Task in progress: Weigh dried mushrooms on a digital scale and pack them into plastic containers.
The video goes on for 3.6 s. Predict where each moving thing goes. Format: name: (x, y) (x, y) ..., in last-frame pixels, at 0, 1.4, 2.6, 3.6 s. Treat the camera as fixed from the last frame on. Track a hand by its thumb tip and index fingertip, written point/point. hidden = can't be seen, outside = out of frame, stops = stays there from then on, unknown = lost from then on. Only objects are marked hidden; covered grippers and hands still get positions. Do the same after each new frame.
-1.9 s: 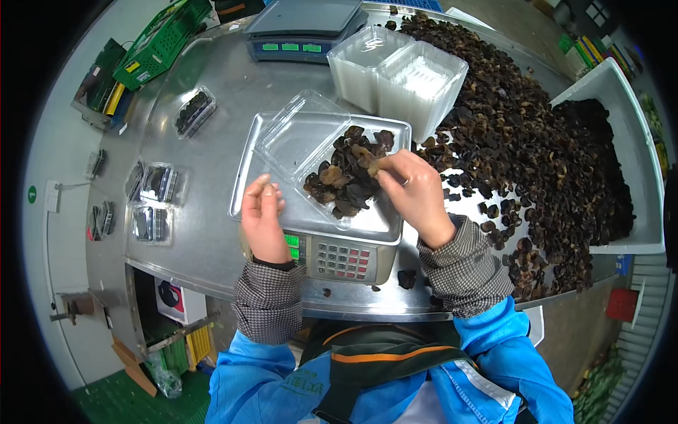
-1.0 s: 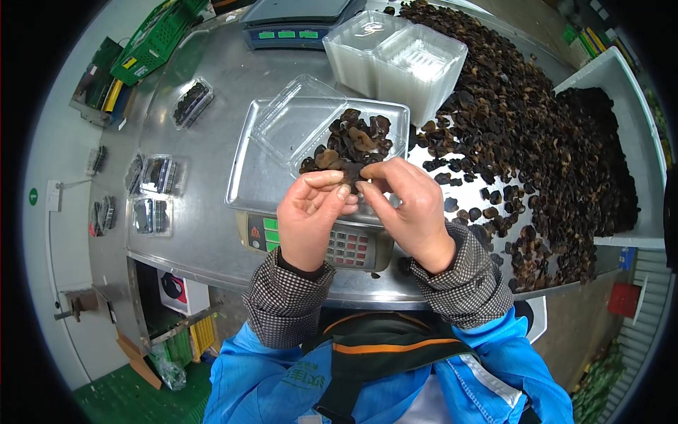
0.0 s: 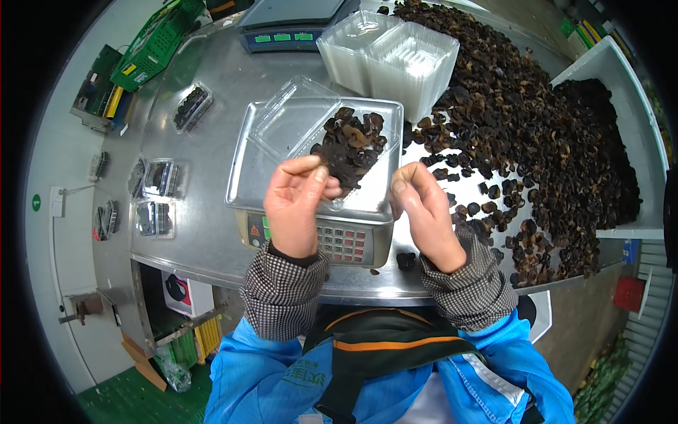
clear plastic clamshell container: (318, 136) (345, 147) (229, 67) (229, 67)
clear plastic clamshell container: hidden hidden (326, 147) (351, 157)
left hand: (322, 172)/(321, 159) (315, 193)/(285, 169) (405, 262)/(421, 230) (425, 266)/(440, 219)
right hand: (394, 186)/(392, 190) (392, 130)/(391, 134) (345, 193)/(349, 184) (564, 213)/(579, 211)

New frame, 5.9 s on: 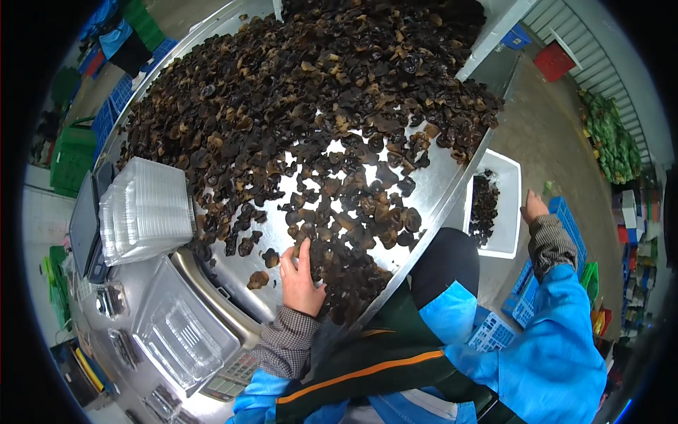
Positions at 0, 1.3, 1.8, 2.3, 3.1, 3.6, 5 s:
handful of dried mushrooms: hidden (354, 222) (327, 228) (184, 328) (185, 336) stops
left hand: (320, 285)/(304, 242) (334, 269)/(308, 218) (333, 253)/(309, 216) (200, 343)/(159, 327) (181, 385)/(170, 379) (175, 389)/(181, 379) (217, 368)/(196, 361)
right hand: (514, 191)/(518, 187) (396, 230)/(385, 181) (333, 244)/(322, 209) (195, 333)/(162, 310) (227, 288)/(220, 278) (190, 311)/(172, 303) (219, 265)/(211, 248)

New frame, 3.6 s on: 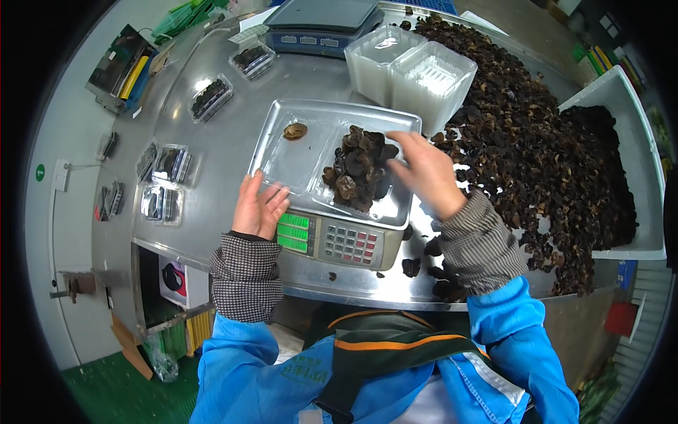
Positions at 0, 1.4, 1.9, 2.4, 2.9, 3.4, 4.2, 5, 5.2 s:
clear plastic clamshell container: (331, 161) (358, 164) (350, 161) (352, 161) (349, 161) (221, 120) stops
clear plastic clamshell container: hidden hidden hidden hidden hidden (435, 75) (336, 161) stops
handful of dried mushrooms: (358, 170) (358, 170) (350, 160) (352, 160) (350, 159) (220, 120) stops
left hand: (258, 173)/(260, 176) (362, 216)/(357, 190) (346, 213)/(311, 172) (344, 208)/(304, 170) (314, 165)/(305, 167) (243, 130)/(239, 135) (425, 255)/(436, 241) (478, 220)/(498, 181) (483, 223)/(496, 191)
right hand: (395, 165)/(394, 143) (451, 177)/(456, 164) (403, 144)/(403, 152) (402, 149)/(405, 156) (465, 174)/(475, 160) (431, 101)/(436, 99) (387, 217)/(392, 191) (501, 228)/(518, 198) (495, 218)/(499, 196)

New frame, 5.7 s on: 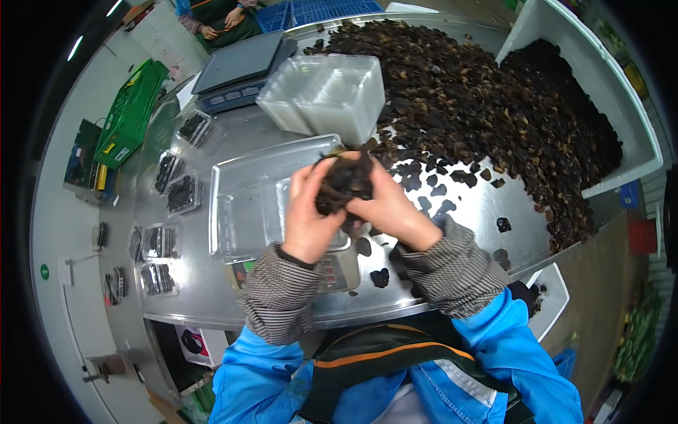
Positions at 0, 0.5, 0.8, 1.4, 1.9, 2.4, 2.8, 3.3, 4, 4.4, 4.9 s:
clear plastic clamshell container: (265, 212) (265, 212) (265, 212) (265, 212) (265, 212) (304, 198) (301, 191) (277, 176) (187, 165) (161, 173) (161, 173)
clear plastic clamshell container: hidden hidden hidden hidden hidden hidden hidden hidden hidden (345, 87) (270, 208)
handful of dried mushrooms: (344, 183) (274, 212) (274, 212) (274, 212) (274, 212) (274, 212) (275, 196) (262, 180) (185, 164) (161, 173) (161, 173)
left hand: (339, 211)/(331, 161) (280, 232)/(267, 184) (253, 229)/(238, 201) (220, 257)/(224, 250) (197, 241)/(212, 230) (313, 240)/(301, 220) (291, 244)/(274, 223) (242, 233)/(233, 223) (172, 205)/(168, 199) (209, 207)/(205, 198) (316, 267)/(311, 233)
right hand: (348, 203)/(343, 161) (305, 224)/(284, 181) (314, 211)/(299, 180) (383, 283)/(383, 269) (383, 235)/(386, 229) (336, 158)/(342, 156) (329, 162)/(332, 169) (292, 157)/(294, 155) (282, 127)/(289, 113) (341, 116)/(344, 111) (294, 235)/(293, 224)

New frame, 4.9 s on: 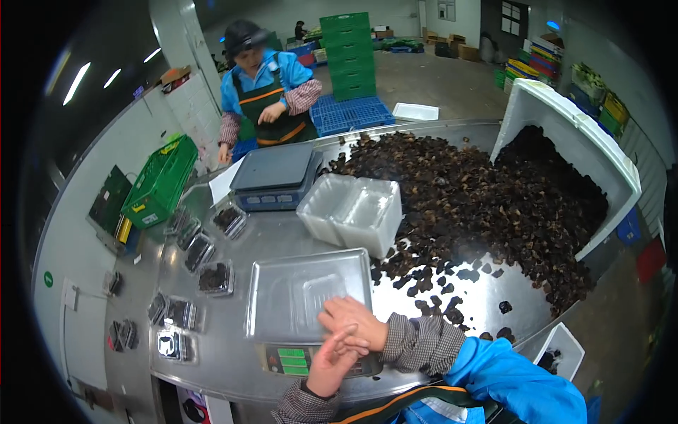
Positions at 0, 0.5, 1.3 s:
left hand: (352, 350)/(348, 324) (425, 339)/(424, 324) (447, 325)/(444, 315)
right hand: (330, 326)/(331, 316) (484, 261)/(494, 238) (452, 287)/(452, 257)

